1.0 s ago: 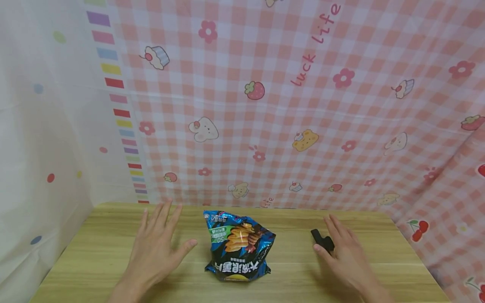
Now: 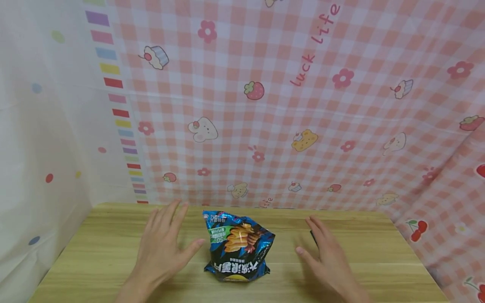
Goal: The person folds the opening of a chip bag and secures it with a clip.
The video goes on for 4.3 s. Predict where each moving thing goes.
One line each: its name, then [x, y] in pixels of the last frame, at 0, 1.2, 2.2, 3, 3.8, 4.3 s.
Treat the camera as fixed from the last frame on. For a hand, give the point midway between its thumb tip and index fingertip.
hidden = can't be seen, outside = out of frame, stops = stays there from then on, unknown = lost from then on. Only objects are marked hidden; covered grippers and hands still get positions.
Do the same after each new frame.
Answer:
left hand: [197, 216] [220, 215] [243, 219] stops
right hand: [297, 228] [275, 232] [265, 232] stops

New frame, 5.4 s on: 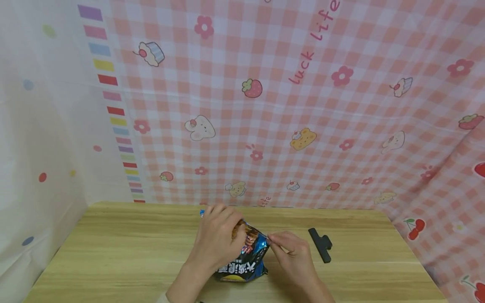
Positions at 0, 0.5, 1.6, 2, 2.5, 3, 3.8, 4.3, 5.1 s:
right hand: [265, 235] [263, 235] [258, 237] [259, 238] [261, 237] [261, 238] [272, 229] [297, 222] [315, 228]

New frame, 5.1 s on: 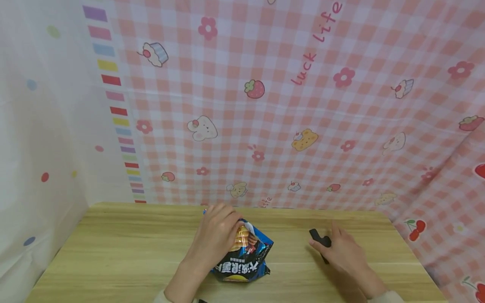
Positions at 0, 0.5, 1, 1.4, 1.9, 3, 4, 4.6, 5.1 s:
black bag clip: [322, 243] [322, 242] [320, 240] [319, 233] [313, 228] [282, 230] [263, 232] [255, 230] [253, 229]
right hand: [316, 229] [317, 243] [318, 236] [314, 234] [308, 226] [282, 230] [265, 230] [259, 228] [257, 227]

